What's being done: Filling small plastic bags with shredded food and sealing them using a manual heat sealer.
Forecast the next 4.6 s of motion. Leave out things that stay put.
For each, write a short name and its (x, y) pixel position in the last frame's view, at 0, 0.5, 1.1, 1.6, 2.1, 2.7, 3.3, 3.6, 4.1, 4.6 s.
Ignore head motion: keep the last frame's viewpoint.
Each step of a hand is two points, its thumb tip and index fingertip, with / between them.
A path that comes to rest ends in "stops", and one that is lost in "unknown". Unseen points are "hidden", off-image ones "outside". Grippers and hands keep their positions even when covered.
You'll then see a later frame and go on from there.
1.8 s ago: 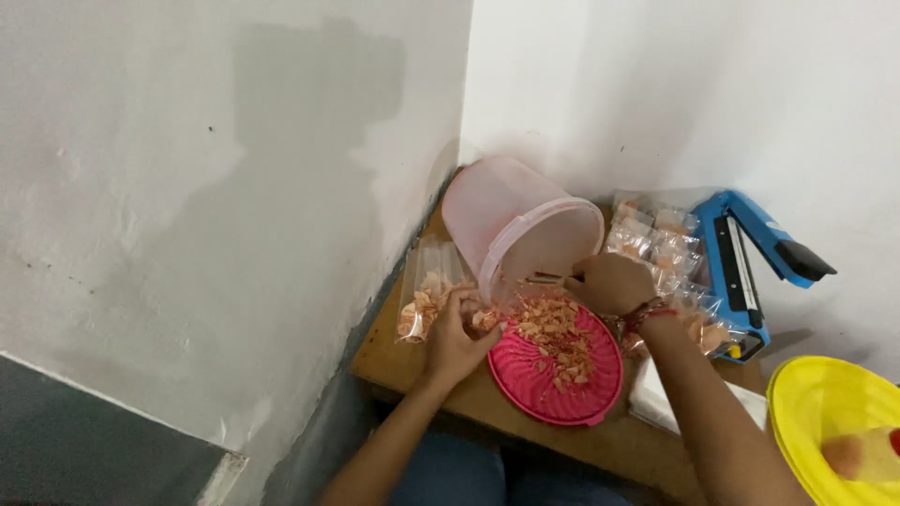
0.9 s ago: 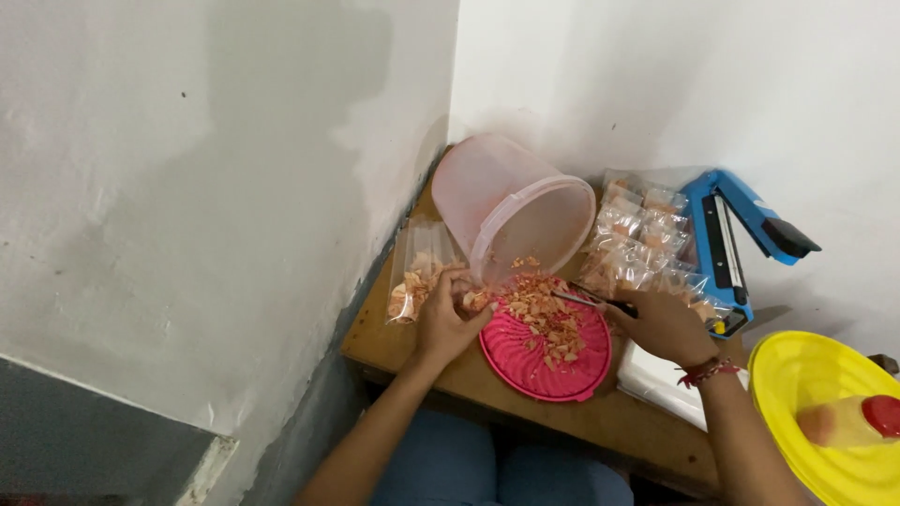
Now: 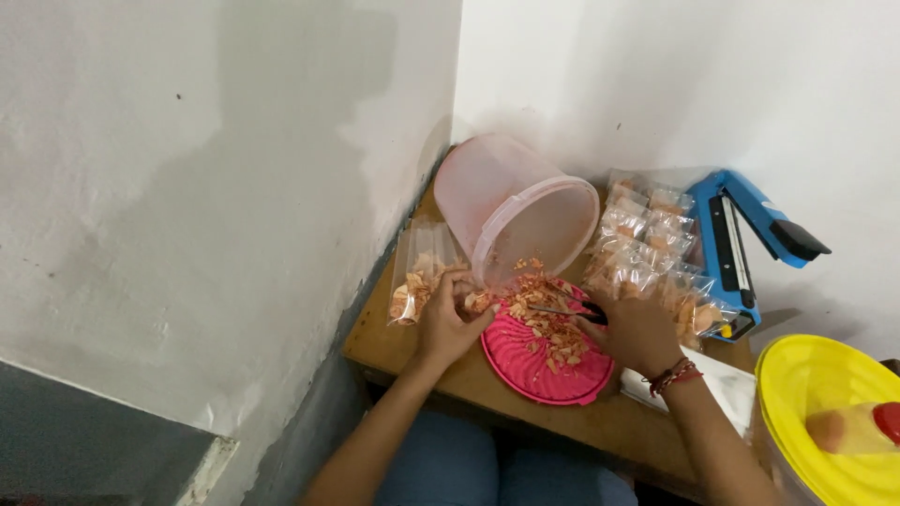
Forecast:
metal tongs with black handles: (570, 308) (573, 316) (596, 319) (611, 292) (600, 298) (621, 293) (591, 308) (585, 310) (577, 329) (574, 332)
small clear plastic bag: (484, 298) (482, 297) (503, 309) (508, 309) (514, 313) (502, 305) (490, 306) stops
left hand: (498, 314)/(473, 280) (497, 312)/(473, 279) (509, 331)/(501, 300) (511, 327)/(500, 306) (514, 334)/(507, 307) (505, 320)/(502, 296) (494, 306)/(499, 292) stops
right hand: (574, 321)/(587, 300) (580, 324)/(589, 319) (605, 323)/(608, 326) (626, 300)/(628, 313) (610, 305)/(640, 308) (630, 301)/(652, 308) (592, 312)/(601, 311) (589, 314)/(594, 316) (587, 340)/(598, 333) (581, 340)/(593, 337)

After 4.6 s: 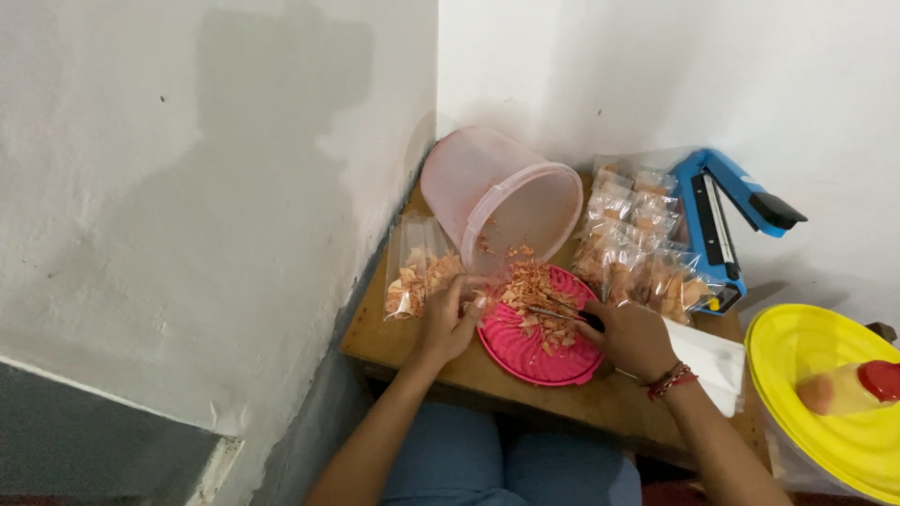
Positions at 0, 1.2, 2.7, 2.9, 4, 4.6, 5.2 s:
metal tongs with black handles: (567, 315) (622, 259) (582, 279) (584, 263) (583, 344) (561, 335) (587, 300)
small clear plastic bag: (482, 294) (514, 292) (517, 299) (515, 296) (485, 292) (486, 295) (503, 293)
left hand: (482, 297)/(488, 282) (527, 318)/(514, 299) (537, 329)/(526, 302) (536, 326)/(524, 304) (497, 307)/(488, 272) (497, 310)/(486, 274) (508, 321)/(504, 288)
right hand: (574, 322)/(586, 318) (640, 263)/(651, 273) (587, 274)/(602, 271) (594, 265)/(602, 264) (586, 356)/(603, 371) (557, 347)/(580, 346) (599, 303)/(600, 301)

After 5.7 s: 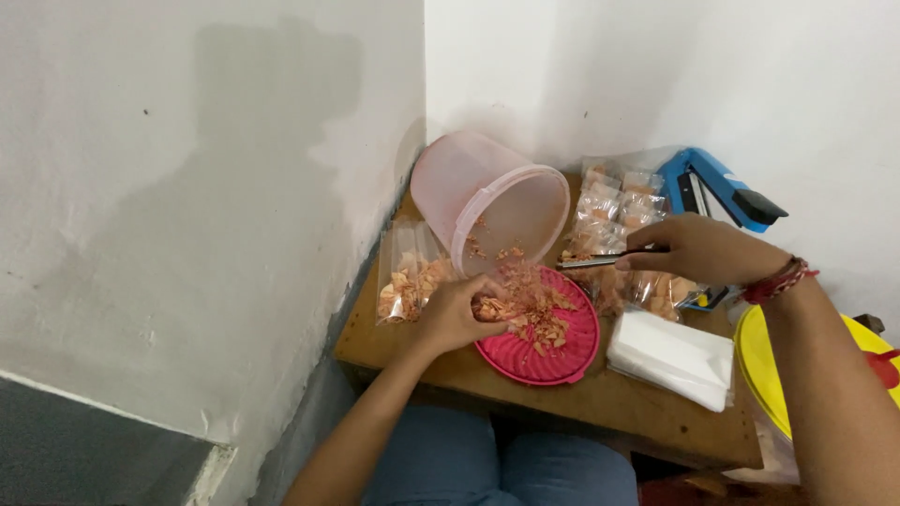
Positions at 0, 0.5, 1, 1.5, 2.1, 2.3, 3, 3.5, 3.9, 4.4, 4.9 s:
metal tongs with black handles: (605, 259) (576, 265) (578, 255) (575, 307) (552, 319) (552, 318) (580, 298) (583, 272) (555, 274) (553, 262) (600, 249)
right hand: (619, 261)/(637, 279) (593, 253)/(619, 264) (589, 254)/(619, 260) (577, 313)/(601, 321) (555, 327)/(575, 329) (555, 330)/(574, 331) (588, 304)/(597, 303) (598, 275)/(610, 285) (565, 268)/(574, 267) (556, 263)/(578, 262) (605, 260)/(627, 264)

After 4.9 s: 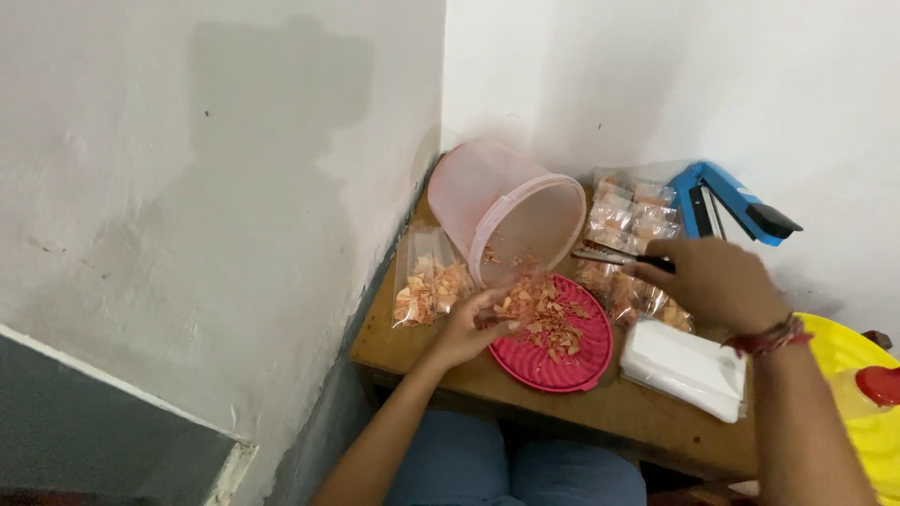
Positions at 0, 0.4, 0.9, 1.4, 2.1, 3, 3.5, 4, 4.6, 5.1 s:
metal tongs with black handles: (619, 256) (592, 329) (593, 342) (589, 338) (583, 343) (590, 345) (589, 344) (587, 348) (588, 348) (580, 345)
small clear plastic bag: (517, 298) (520, 303) (517, 306) (519, 320) (512, 323) (511, 322) (509, 323) (526, 310) (473, 308) (413, 289)
left hand: (517, 324)/(512, 289) (521, 322)/(513, 292) (522, 321)/(520, 307) (522, 329)/(519, 324) (510, 327)/(480, 319) (510, 327)/(479, 316) (510, 328)/(482, 328) (521, 314)/(522, 292) (489, 334)/(479, 304) (421, 312)/(415, 284)
right hand: (624, 267)/(645, 271) (597, 342)/(611, 335) (594, 356)/(615, 360) (590, 355)/(610, 355) (586, 360)/(603, 362) (590, 361)/(607, 368) (590, 362)/(607, 364) (587, 364)/(605, 364) (587, 362)/(604, 361) (579, 363)/(604, 358)

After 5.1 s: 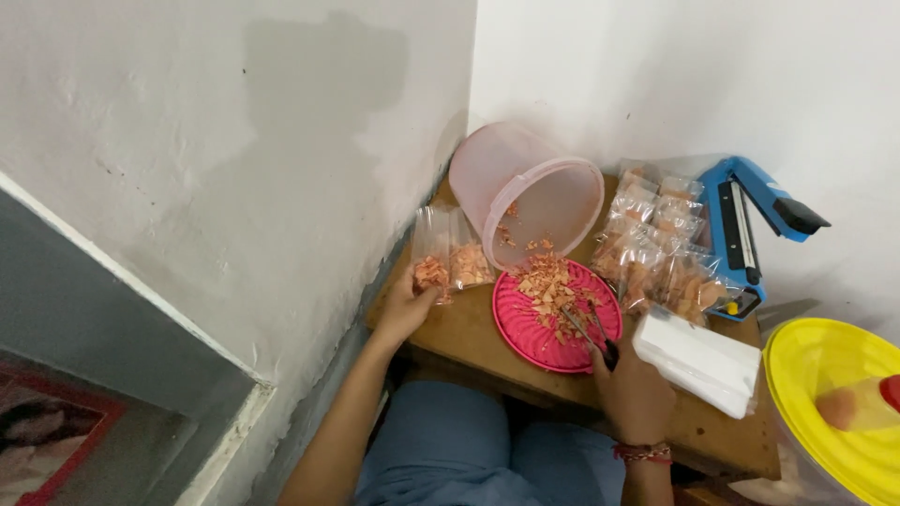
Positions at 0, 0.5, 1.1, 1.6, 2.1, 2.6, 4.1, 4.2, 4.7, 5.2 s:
small clear plastic bag: (432, 263) (457, 261) (464, 265) (457, 289) stops
small clear plastic bag: hidden hidden hidden hidden (689, 354) (651, 343) (589, 304) (586, 304) (595, 348) (597, 342)
clear bag of shredded food: (424, 260) (415, 260) (410, 259) (406, 259) (408, 257) (411, 265) stops
left hand: (438, 286)/(434, 261) (464, 281)/(450, 260) (465, 281)/(436, 247) (447, 279)/(421, 246) (436, 276)/(417, 246) (557, 324)/(559, 280) (613, 375)/(626, 338) (614, 376)/(631, 346) (574, 341)/(591, 313) (559, 321)/(579, 280)
right hand: (590, 348)/(616, 346) (598, 347)/(627, 336) (585, 349)/(615, 346) (669, 362)/(679, 335) (685, 366)/(678, 362) (652, 350)/(652, 348) (632, 360)/(619, 331) (628, 358)/(621, 327) (604, 366)/(592, 346) (617, 361)/(613, 334)

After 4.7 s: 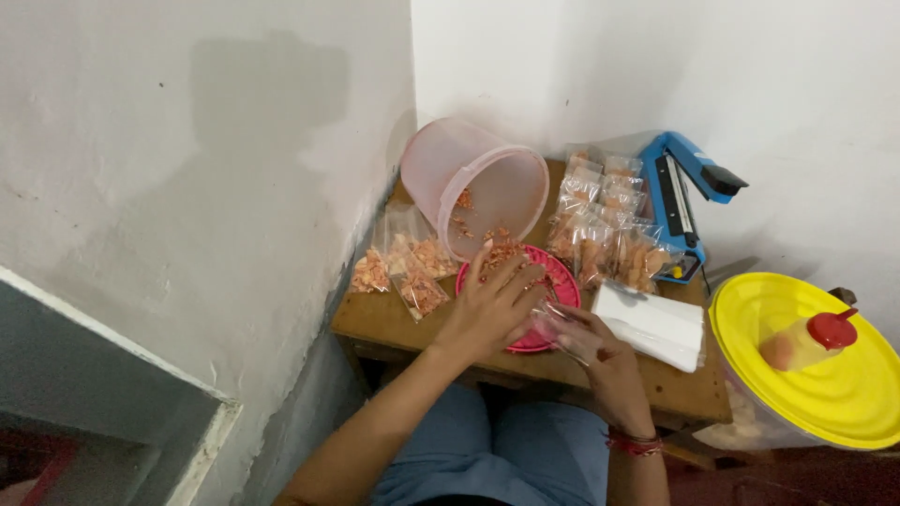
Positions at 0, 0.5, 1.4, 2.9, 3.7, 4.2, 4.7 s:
metal tongs with black handles: hidden hidden (555, 310) (527, 275) (528, 277) (550, 282) (585, 253)
small clear plastic bag: (550, 320) (552, 315) (439, 267) (436, 265) (438, 266) (471, 271) (487, 266)
left hand: (532, 317)/(542, 289) (517, 301)/(529, 259) (447, 268)/(434, 256) (445, 268)/(431, 262) (449, 269)/(435, 262) (465, 288)/(452, 276) (465, 292)/(457, 280)
right hand: (558, 335)/(548, 319) (571, 330)/(566, 305) (557, 332)/(577, 318) (534, 288)/(554, 288) (535, 287)/(547, 287) (561, 284)/(565, 282) (597, 256)/(598, 259)

